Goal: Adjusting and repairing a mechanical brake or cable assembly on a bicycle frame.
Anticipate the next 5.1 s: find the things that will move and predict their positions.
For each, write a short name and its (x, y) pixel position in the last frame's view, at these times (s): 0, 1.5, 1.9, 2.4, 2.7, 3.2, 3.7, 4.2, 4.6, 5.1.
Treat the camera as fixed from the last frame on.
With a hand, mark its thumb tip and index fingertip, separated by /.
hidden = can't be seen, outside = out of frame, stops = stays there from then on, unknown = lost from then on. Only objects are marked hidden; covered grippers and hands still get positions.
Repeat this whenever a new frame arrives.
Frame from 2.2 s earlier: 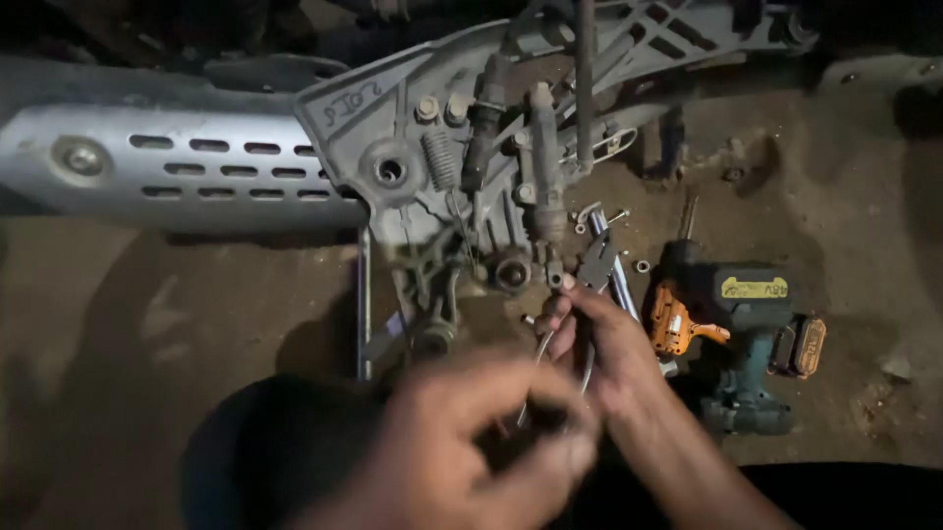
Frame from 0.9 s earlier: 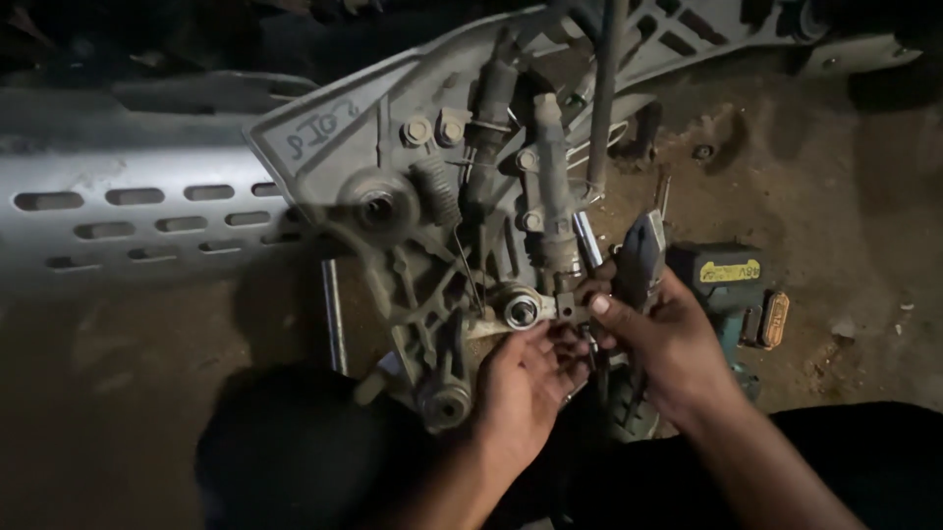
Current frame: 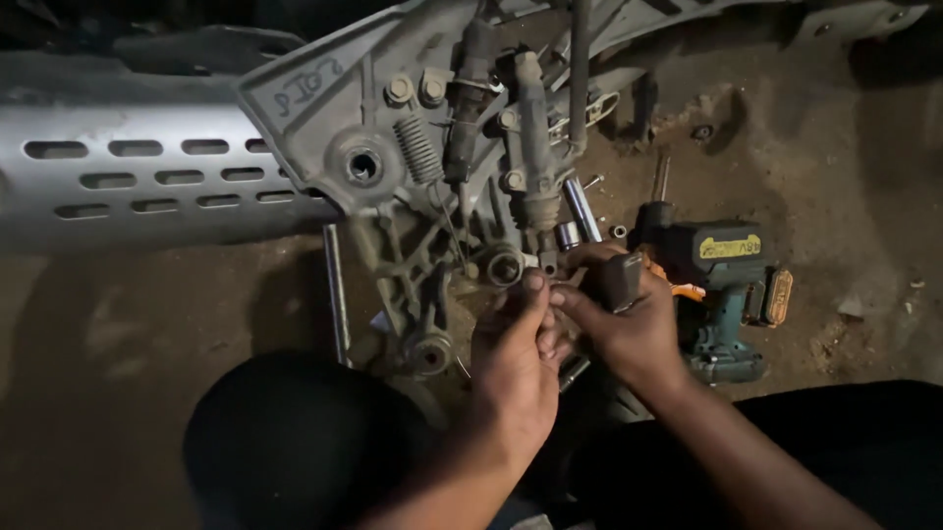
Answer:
steel pliers: (622, 287) (637, 332) (598, 344) (607, 371) (698, 269) (618, 247) (591, 250) outside stops
metal brake pedal lever: (501, 269) (491, 261) (494, 256) (508, 245) (503, 240) (501, 239) (486, 236) (505, 232) (486, 216) (483, 230)
left hand: (538, 286)/(544, 293) (525, 283)/(528, 285) (502, 296)/(505, 295) (456, 309)/(443, 302) (358, 326)/(393, 318) (373, 284)/(392, 259) (347, 266)/(367, 233) (411, 336)/(437, 329) (371, 295)/(357, 275) (371, 294)/(371, 283)
right hand: (556, 295)/(569, 264) (599, 327)/(600, 248) (618, 321)/(571, 271) (644, 357)/(594, 313) (636, 226)/(636, 223) (547, 217)/(560, 230) (553, 228)/(558, 259) (524, 270)/(501, 259) (381, 300)/(380, 326) (380, 314)/(395, 320)

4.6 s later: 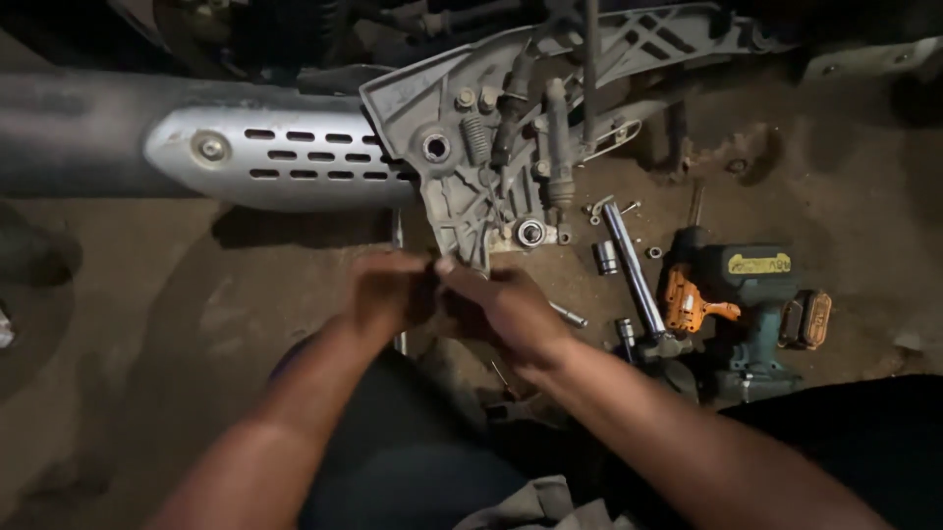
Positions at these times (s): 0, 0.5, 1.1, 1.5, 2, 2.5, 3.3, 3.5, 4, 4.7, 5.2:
metal brake pedal lever: (528, 234) (524, 242) (533, 239) (529, 232) (531, 244) (531, 244) (531, 244) (531, 244) (454, 297) stops
left hand: (434, 288)/(425, 273) (435, 285)/(435, 279) (450, 293)/(436, 271) (451, 307)/(428, 254) (488, 335)/(482, 325) (516, 308)/(555, 305) (570, 271)/(580, 253) (599, 312)/(594, 274) (552, 264)/(565, 239) (559, 258)/(559, 242) (556, 250)/(568, 245)
right hand: (449, 264)/(444, 290) (445, 279)/(454, 292) (571, 286)/(572, 284) (563, 265)/(573, 220) (563, 351)/(555, 319) (567, 377)/(560, 358) (655, 240)/(650, 237) (635, 270)/(631, 269) (591, 243)/(586, 249) (578, 234)/(568, 244) (637, 220)/(614, 241)

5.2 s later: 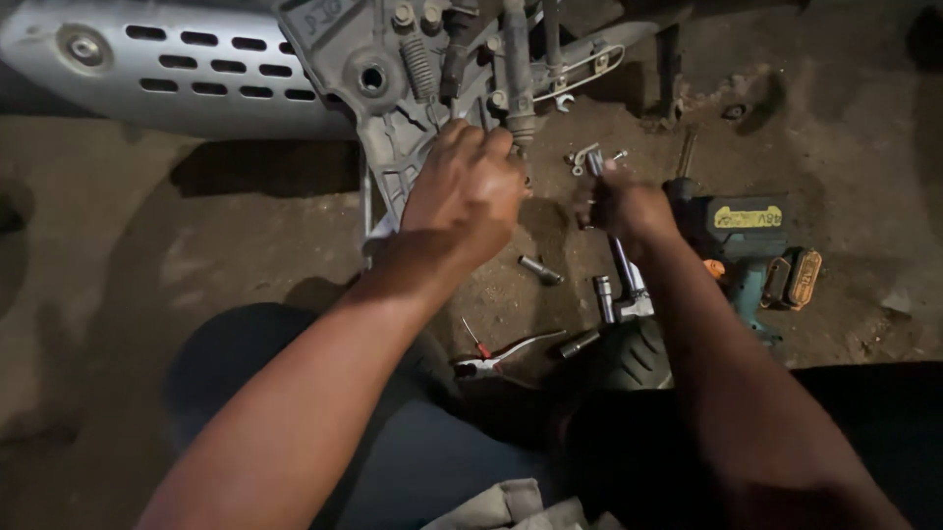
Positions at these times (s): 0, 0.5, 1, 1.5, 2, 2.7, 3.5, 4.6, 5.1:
metal brake pedal lever: (380, 233) (380, 234) (374, 216) (365, 222) (350, 212) (364, 206) (363, 222) (366, 212) (367, 212)
left hand: (501, 188)/(516, 184) (509, 191)/(504, 185) (505, 186)/(503, 178) (490, 180)/(493, 188) (494, 182)/(487, 183) (511, 194)/(506, 170) (495, 189)/(499, 183) (508, 174)/(497, 172) (508, 181)/(495, 170)
right hand: (607, 162)/(583, 187) (575, 256)/(580, 251) (532, 249)/(535, 247) (582, 223)/(575, 228) (506, 229)/(515, 221) (521, 177)/(507, 158) (520, 179)/(514, 169) (517, 185)/(504, 183) (521, 177)/(510, 179)

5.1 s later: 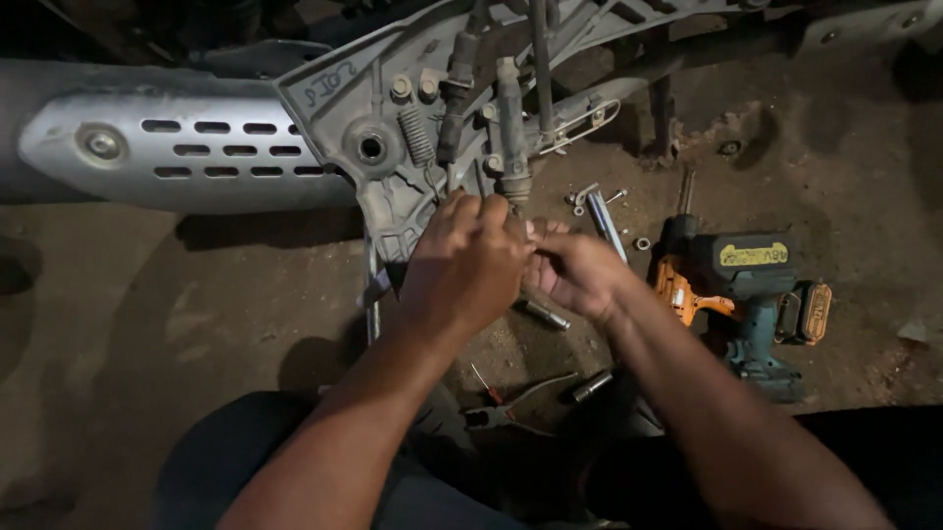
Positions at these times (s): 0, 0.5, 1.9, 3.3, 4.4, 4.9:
metal brake pedal lever: (377, 286) (374, 288) (369, 246) (372, 268) (369, 254) (377, 262)
left hand: (520, 245)/(507, 234) (508, 238)/(510, 213) (498, 223)/(486, 208) (502, 214)/(489, 214) (499, 221)/(489, 212) (516, 233)/(504, 214)
right hand: (531, 231)/(520, 233) (530, 232)/(517, 234) (533, 220)/(514, 222) (531, 215)/(507, 217) (533, 208)/(531, 221) (523, 233)/(520, 220)

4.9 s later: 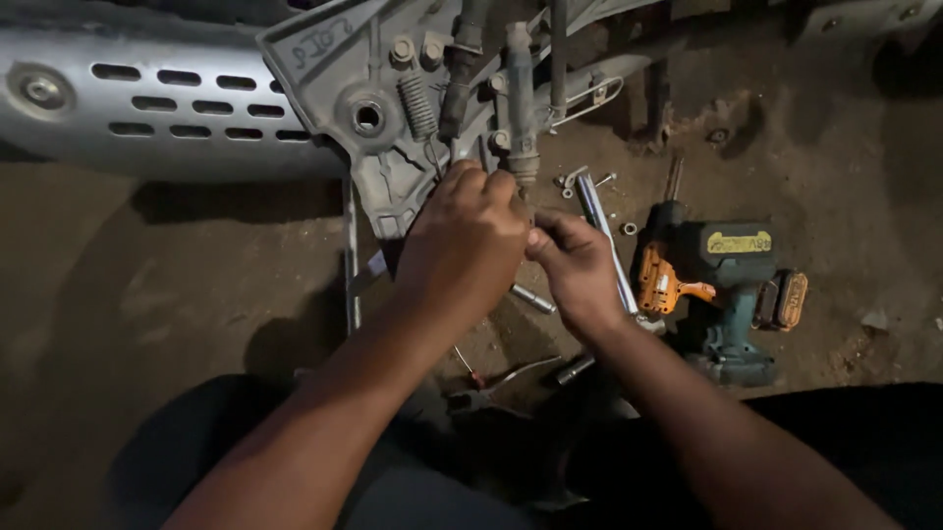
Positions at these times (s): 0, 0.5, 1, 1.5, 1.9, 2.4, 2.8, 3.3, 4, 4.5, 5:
steel pliers: (494, 395) (494, 395) (494, 395) (548, 381) (624, 362) (832, 310) (572, 348) (516, 355) stops
small red-handled screwdriver: (470, 370) (470, 370) (470, 370) (470, 370) (470, 370) (470, 370) (470, 370) (505, 337) (608, 240) (571, 241) (540, 197)
metal brake pedal lever: (371, 268) (380, 272) (381, 286) (388, 265) (386, 258) (515, 227) (524, 217) (365, 250) (384, 264) (382, 262) (373, 263)
left hand: (526, 240)/(513, 218) (509, 238)/(512, 221) (501, 229)/(516, 221) (508, 213)/(545, 165) (504, 198)/(537, 164) (491, 231)/(523, 183) (491, 214)/(524, 177) (493, 194)/(495, 175) (499, 214)/(508, 218) (484, 223)/(508, 216) (467, 234)/(503, 133)
right hand: (526, 235)/(522, 221) (554, 234)/(545, 234) (595, 322)/(592, 309) (507, 398)/(508, 369) (541, 406)/(537, 388) (879, 448)/(817, 434) (585, 356)/(586, 379) (514, 340)/(521, 338) (636, 305)/(629, 253) (582, 272)/(598, 240) (522, 204)/(551, 188)

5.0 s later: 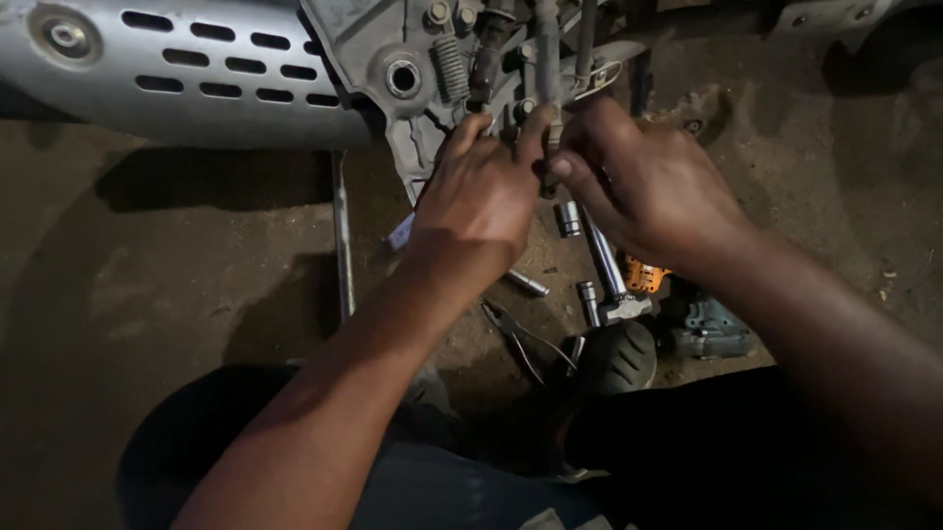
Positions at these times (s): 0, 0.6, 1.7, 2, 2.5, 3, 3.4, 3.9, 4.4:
small red-handled screwdriver: (567, 165) (557, 158) (552, 152) (549, 152) (542, 104) (556, 103) (561, 119) (560, 134) (558, 122)
metal brake pedal lever: (399, 233) (388, 239) (390, 236) (391, 237) (381, 242) (384, 239) (399, 224) (394, 207) (396, 222)
left hand: (494, 202)/(537, 97) (496, 178)/(516, 167) (525, 186)/(512, 203) (525, 202)/(523, 210) (543, 142)/(549, 71) (539, 160)/(554, 59) (583, 133)/(578, 90) (580, 134)/(568, 91) (576, 131)/(575, 94)
right hand: (558, 167)/(582, 153) (558, 174)/(584, 147) (555, 131)/(579, 117) (547, 128)/(578, 109) (536, 141)/(573, 89) (560, 145)/(572, 93) (577, 266)/(569, 255) (533, 218)/(524, 212) (542, 198)/(529, 183)

